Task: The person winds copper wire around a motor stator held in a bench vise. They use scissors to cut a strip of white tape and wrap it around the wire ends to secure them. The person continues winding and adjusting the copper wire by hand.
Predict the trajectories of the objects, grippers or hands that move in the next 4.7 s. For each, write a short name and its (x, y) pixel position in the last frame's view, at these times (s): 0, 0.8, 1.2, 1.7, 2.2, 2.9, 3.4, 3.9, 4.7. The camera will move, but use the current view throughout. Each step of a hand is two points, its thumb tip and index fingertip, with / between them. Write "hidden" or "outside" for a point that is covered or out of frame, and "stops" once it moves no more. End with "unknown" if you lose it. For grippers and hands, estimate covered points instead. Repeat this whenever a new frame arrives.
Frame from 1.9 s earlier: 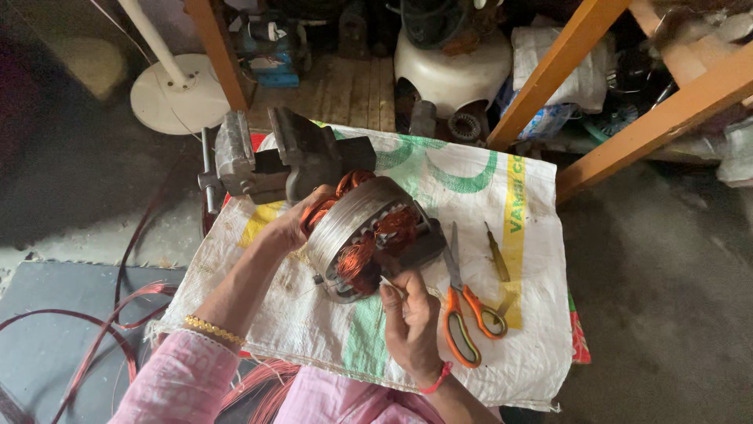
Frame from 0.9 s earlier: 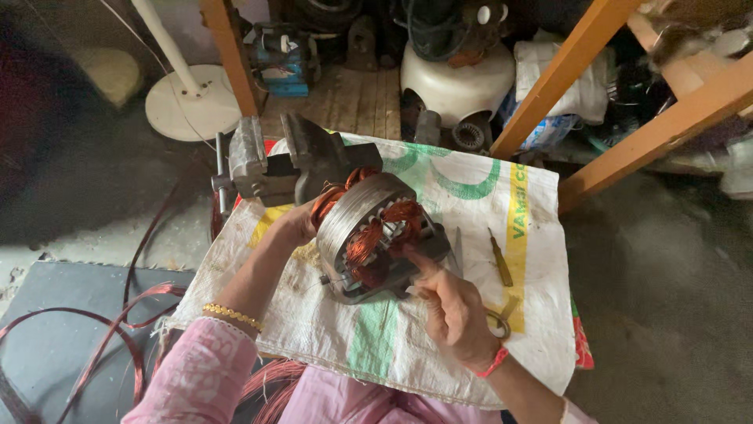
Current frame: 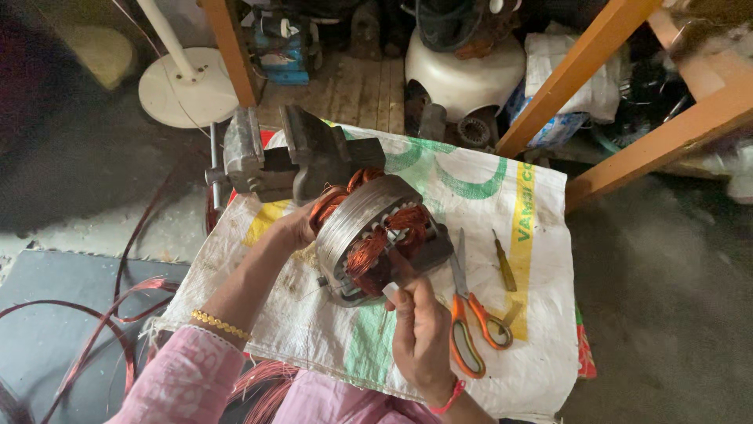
small white insulation strip: (392, 292) (389, 286) (391, 293) hidden hidden hidden hidden hidden (434, 359)
left hand: (346, 242)/(358, 206) (350, 232)/(355, 210) (348, 232)/(355, 210) (347, 244)/(357, 208) (346, 238)/(357, 205) (346, 226)/(358, 203) (344, 239)/(358, 203) (341, 245)/(360, 200) (442, 378)/(441, 352)
right hand: (401, 291)/(397, 287) (397, 286)/(395, 285) (400, 292)/(399, 296) (395, 296)/(409, 303) (405, 287)/(407, 288) (415, 281)/(402, 269) (406, 284)/(393, 272) (415, 277)/(402, 265) (458, 366)/(455, 363)

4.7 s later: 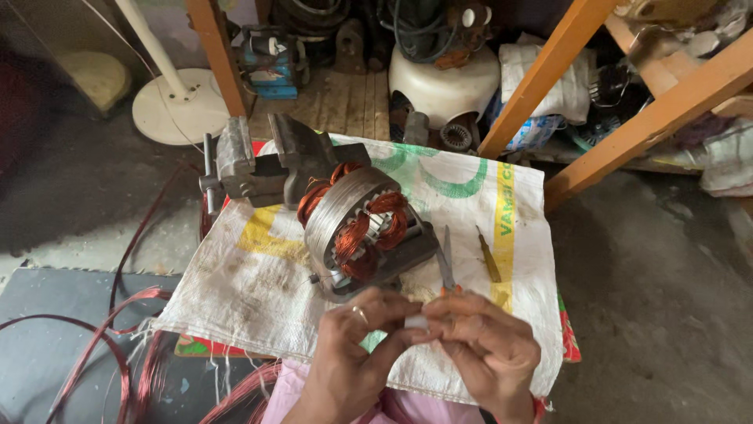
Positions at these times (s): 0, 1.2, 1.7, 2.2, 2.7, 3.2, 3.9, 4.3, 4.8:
small white insulation strip: (416, 322) (400, 258) hidden hidden hidden hidden hidden hidden hidden
left hand: (424, 336)/(422, 312) (283, 263)/(288, 253) (343, 207)/(351, 193) (343, 226)/(348, 196) (347, 215)/(352, 197) (345, 224)/(351, 191) (343, 229)/(351, 189) (348, 213)/(358, 199) (347, 204)/(360, 202)
right hand: (440, 329)/(436, 324) (414, 263)/(413, 264) (384, 247)/(385, 248) (382, 248)/(381, 247) (382, 253)/(380, 250) (382, 249)/(375, 243) (363, 241)/(365, 234) (365, 244)/(361, 233) (356, 247)/(364, 246)

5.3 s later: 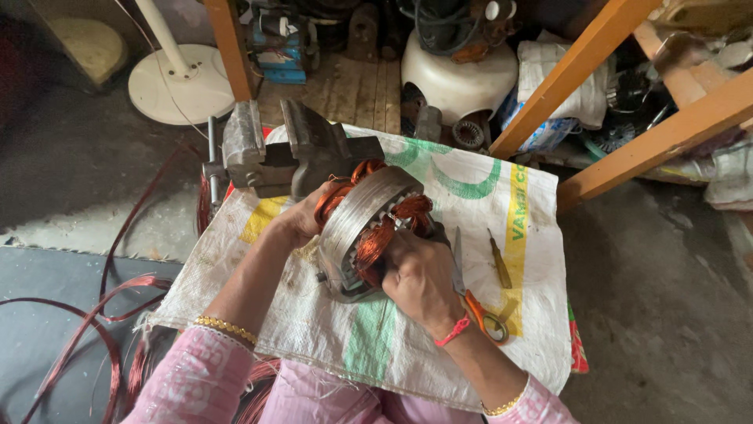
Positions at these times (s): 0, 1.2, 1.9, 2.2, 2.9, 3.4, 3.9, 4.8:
left hand: (354, 229)/(361, 192) (351, 227)/(355, 195) (353, 228)/(358, 198) (349, 233)/(356, 197) (331, 229)/(329, 211) (336, 209)/(341, 203) (335, 200)/(348, 201) (337, 215)/(332, 200)
right hand: (392, 261)/(380, 247) (405, 273)/(389, 252) (410, 269)/(397, 256) (406, 270)/(395, 252) (391, 319)/(413, 267) (373, 322)/(405, 202) (362, 340)/(419, 216) (413, 277)/(425, 264)

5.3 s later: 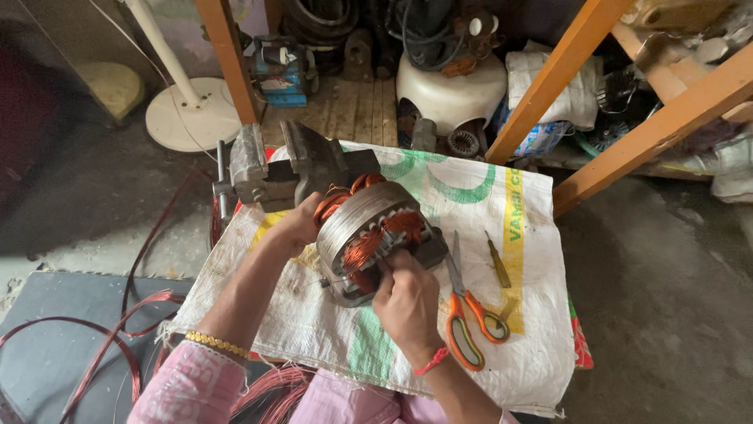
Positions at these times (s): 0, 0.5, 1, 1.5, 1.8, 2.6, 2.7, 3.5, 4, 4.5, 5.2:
left hand: (338, 231)/(332, 210) (340, 218)/(338, 209) (341, 227)/(348, 206) (341, 217)/(338, 209) (341, 221)/(341, 204) (338, 216)/(331, 210) (339, 216)/(330, 210) (342, 226)/(333, 207) (342, 221)/(339, 209) (342, 216)/(350, 205) (344, 229)/(347, 201)
right hand: (389, 270)/(385, 267) (390, 270)/(384, 262) (380, 270)/(378, 270) (391, 287)/(391, 268) (372, 284)/(376, 267) (352, 288)/(373, 272) (344, 290)/(372, 273) (367, 292)/(382, 276) (389, 270)/(393, 272) (390, 282)/(387, 268) (389, 274)/(391, 265)

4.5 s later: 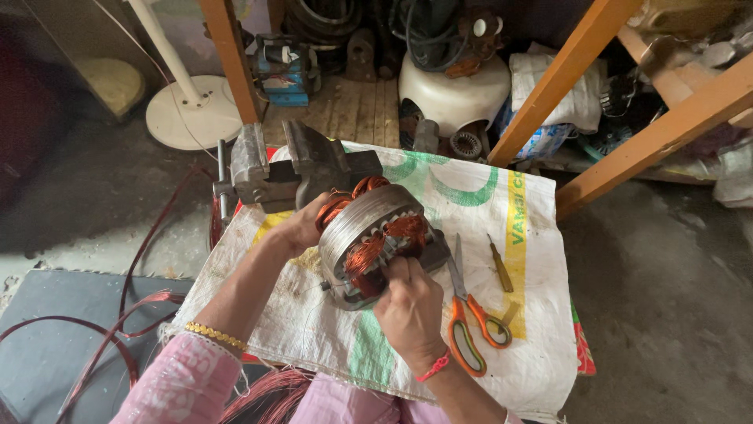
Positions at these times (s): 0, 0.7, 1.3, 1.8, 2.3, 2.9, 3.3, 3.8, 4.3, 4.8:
left hand: (345, 218)/(353, 208) (347, 232)/(350, 203) (344, 224)/(334, 212) (343, 226)/(335, 215) (344, 226)/(339, 212) (341, 227)/(346, 212) (345, 249)/(351, 210) (345, 244)/(352, 210) (341, 222)/(340, 208) (342, 223)/(333, 214)
right hand: (394, 288)/(391, 274) (393, 280)/(396, 271) (378, 290)/(380, 282) (374, 288)/(384, 284) (380, 302)/(393, 280) (398, 286)/(395, 276) (393, 286)/(393, 274) (387, 283)/(391, 276) (366, 299)/(380, 286) (366, 291)/(383, 290)

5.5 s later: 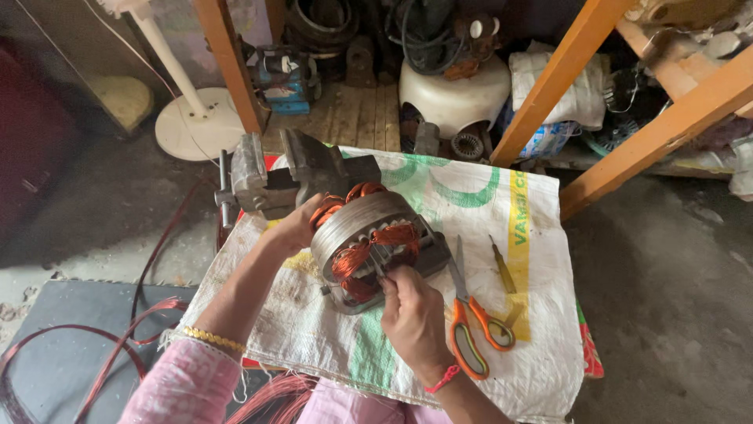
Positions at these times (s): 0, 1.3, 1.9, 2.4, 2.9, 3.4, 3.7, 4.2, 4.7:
left hand: (336, 241)/(340, 207) (344, 246)/(356, 215) (335, 241)/(345, 204) (341, 224)/(343, 202) (329, 208)/(338, 208) (338, 225)/(335, 210) (341, 238)/(343, 208) (339, 242)/(347, 208) (340, 249)/(349, 213)
right hand: (387, 279)/(388, 280) (379, 287)/(379, 263) (387, 283)/(391, 275) (364, 288)/(376, 276) (361, 280)/(377, 281) (385, 288)/(388, 273) (380, 274)/(386, 277) (382, 279)/(384, 267) (376, 281)/(379, 271)

